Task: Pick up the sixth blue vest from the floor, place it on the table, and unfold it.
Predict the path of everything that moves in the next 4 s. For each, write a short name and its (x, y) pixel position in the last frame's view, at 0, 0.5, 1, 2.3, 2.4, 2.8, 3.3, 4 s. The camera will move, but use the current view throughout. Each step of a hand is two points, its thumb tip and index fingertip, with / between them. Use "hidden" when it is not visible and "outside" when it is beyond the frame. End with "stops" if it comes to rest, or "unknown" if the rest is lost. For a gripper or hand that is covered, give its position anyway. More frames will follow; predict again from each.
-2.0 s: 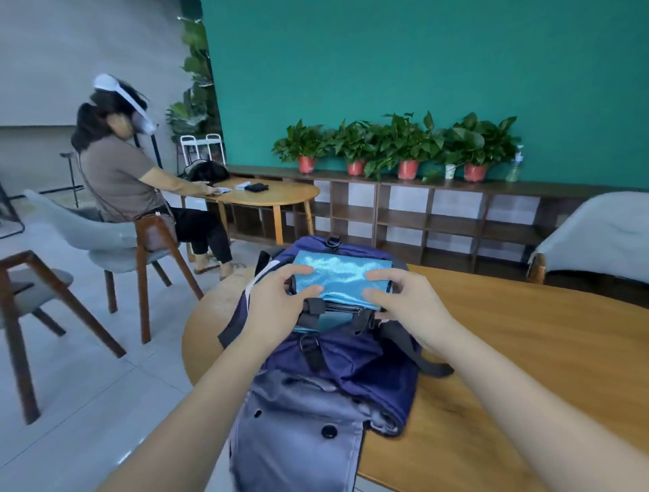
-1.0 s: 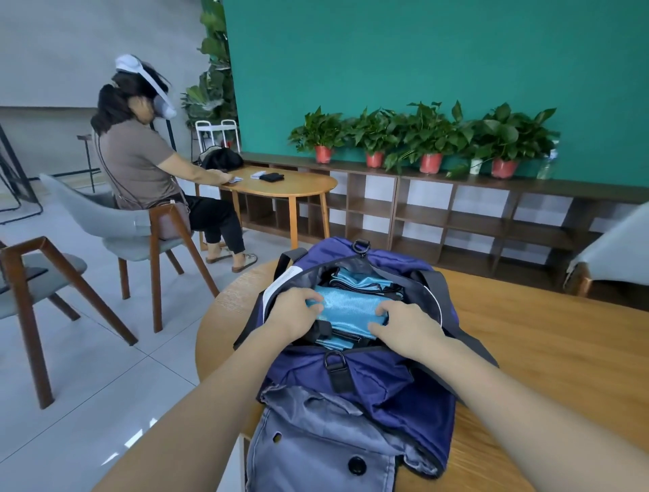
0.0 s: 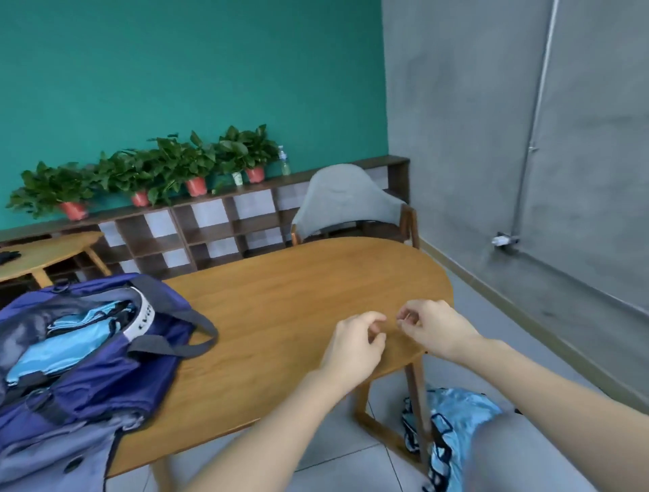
blue vest with black trim: (461, 421) (461, 421) (461, 421) (497, 426) (505, 428) (527, 409) (554, 264) (302, 232)
left hand: (383, 332)/(389, 317) (526, 395)/(521, 377) (482, 424)/(470, 412) (495, 425)/(475, 388) (504, 414)/(482, 377) (511, 354)/(497, 342) (491, 175)/(489, 180) (233, 115)/(235, 130)
right hand: (401, 322)/(398, 323) (550, 393)/(547, 398) (510, 435)/(509, 435) (509, 392)/(507, 394) (514, 378)/(509, 380) (529, 294)/(531, 301) (575, 82)/(580, 88) (312, 79)/(309, 86)

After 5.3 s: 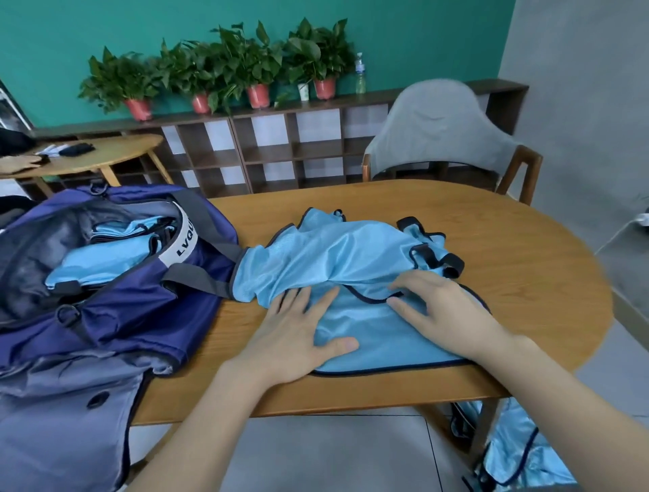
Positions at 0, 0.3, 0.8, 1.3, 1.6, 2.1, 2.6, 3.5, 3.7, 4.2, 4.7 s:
blue vest with black trim: (350, 284) (346, 289) (346, 282) (358, 285) (354, 284) (358, 282) (372, 289) (368, 293) (375, 293) (375, 298) (372, 300)
left hand: (355, 341)/(336, 284) (325, 347)/(308, 285) (359, 320)/(359, 291) (376, 350)/(352, 288) (349, 311)/(342, 280) (369, 304)/(357, 282) (357, 276)/(360, 270) (340, 281)/(344, 274) (326, 284)/(327, 276) (284, 328)/(294, 322) (262, 350)/(294, 349)
right hand: (392, 300)/(390, 290) (388, 332)/(386, 312) (378, 336)/(373, 323) (382, 326)/(393, 280) (362, 297)/(371, 276) (388, 290)/(363, 282) (432, 278)/(439, 275) (441, 248)/(434, 245) (469, 228)/(458, 223) (473, 298)/(472, 291) (467, 327)/(445, 326)

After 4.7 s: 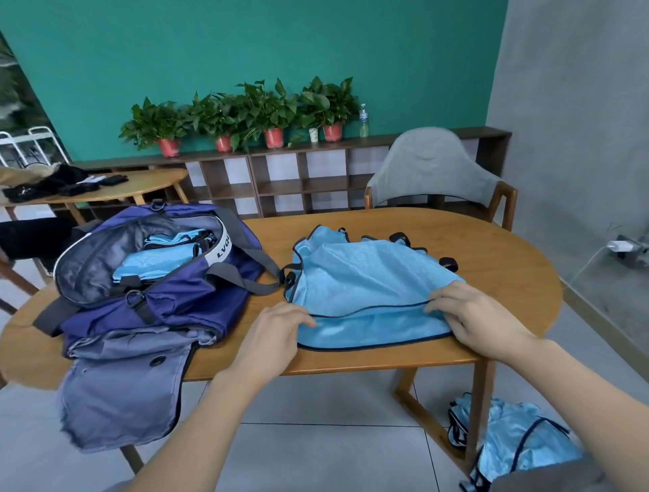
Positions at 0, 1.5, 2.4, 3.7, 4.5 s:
blue vest with black trim: (371, 290) (439, 128) (382, 113) (372, 165) (374, 216)
left hand: (285, 328)/(311, 327) outside outside (280, 32)/(276, 35) (271, 238)/(276, 234)
right hand: (446, 312)/(428, 312) outside outside (462, 22)/(464, 27) (487, 219)/(496, 213)

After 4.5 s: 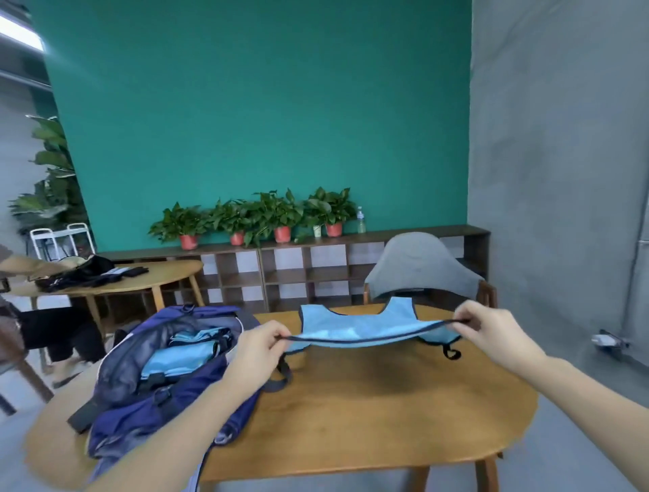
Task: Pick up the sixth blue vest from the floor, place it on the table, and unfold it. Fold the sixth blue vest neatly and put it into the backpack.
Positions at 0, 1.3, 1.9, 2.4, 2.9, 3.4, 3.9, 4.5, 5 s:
blue vest with black trim: (367, 328) (377, 383) (398, 422) (389, 395) (390, 399) (391, 393) (398, 396) (392, 379) (398, 371)
left hand: (285, 344)/(290, 342) (305, 341)/(305, 333) (317, 374)/(329, 355) (311, 329)/(313, 319) (313, 343)/(319, 335) (349, 354)/(350, 339) (338, 389)/(317, 374) (352, 365)/(342, 353) (357, 348)/(342, 332)
right hand: (455, 331)/(459, 328) (418, 325)/(417, 326) (453, 362)/(454, 366) (441, 323)/(443, 326) (440, 337)/(441, 342) (417, 351)/(416, 348) (449, 375)/(463, 361) (426, 361)/(433, 348) (422, 356)/(448, 366)

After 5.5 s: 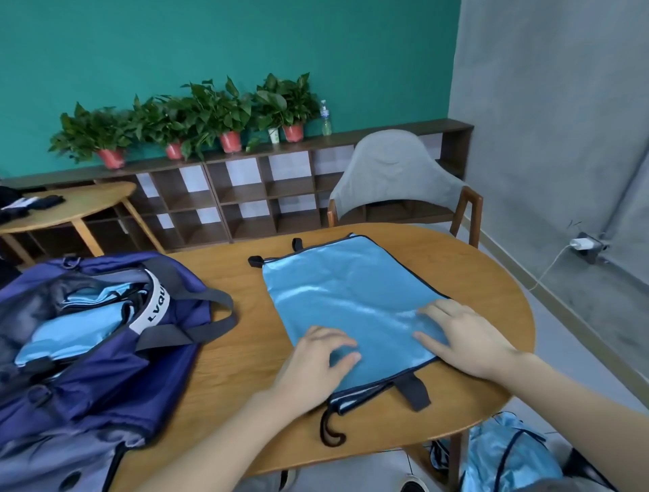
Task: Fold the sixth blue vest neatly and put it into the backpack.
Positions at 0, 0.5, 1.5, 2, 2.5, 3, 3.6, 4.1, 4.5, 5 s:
blue vest with black trim: (357, 309) (372, 336) (384, 413) (371, 358) (375, 387) (372, 380) (360, 381) (358, 379) (368, 373) (364, 343)
left hand: (358, 354)/(356, 342) (324, 404)/(328, 414) (287, 420)/(289, 428) (306, 323)/(303, 308) (300, 353)/(294, 332) (292, 330)/(287, 321) (282, 329)/(273, 304) (296, 313)/(285, 298) (383, 390)/(353, 347) (320, 334)/(307, 305)
right hand: (416, 332)/(417, 313) (460, 394)/(450, 369) (468, 424)/(468, 431) (412, 305)/(413, 306) (415, 329)/(413, 326) (399, 312)/(402, 314) (345, 315)/(345, 298) (348, 326)/(339, 310) (363, 346)/(351, 335) (381, 323)/(393, 313)

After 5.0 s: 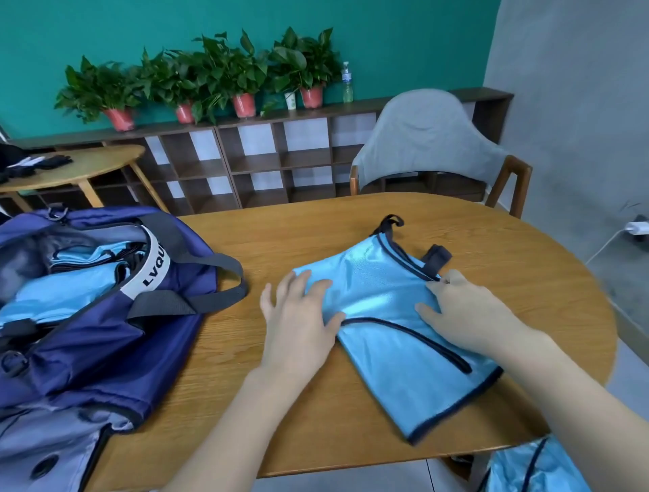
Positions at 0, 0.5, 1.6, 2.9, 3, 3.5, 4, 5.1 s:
blue vest with black trim: (398, 325) (392, 326) (415, 399) (372, 337) (374, 340) (367, 321) (373, 310) (379, 329)
left hand: (346, 310)/(331, 276) (383, 374)/(354, 298) (370, 428)/(356, 412) (316, 313)/(336, 310) (317, 323)/(330, 322) (340, 369)/(345, 359) (345, 333)/(346, 326) (362, 321)/(373, 314)
right hand: (418, 302)/(430, 292) (434, 337)/(428, 321) (506, 434)/(499, 432) (375, 331)/(399, 347) (380, 342)/(407, 350) (385, 391)/(380, 367) (390, 373)/(389, 334) (405, 288)/(415, 286)

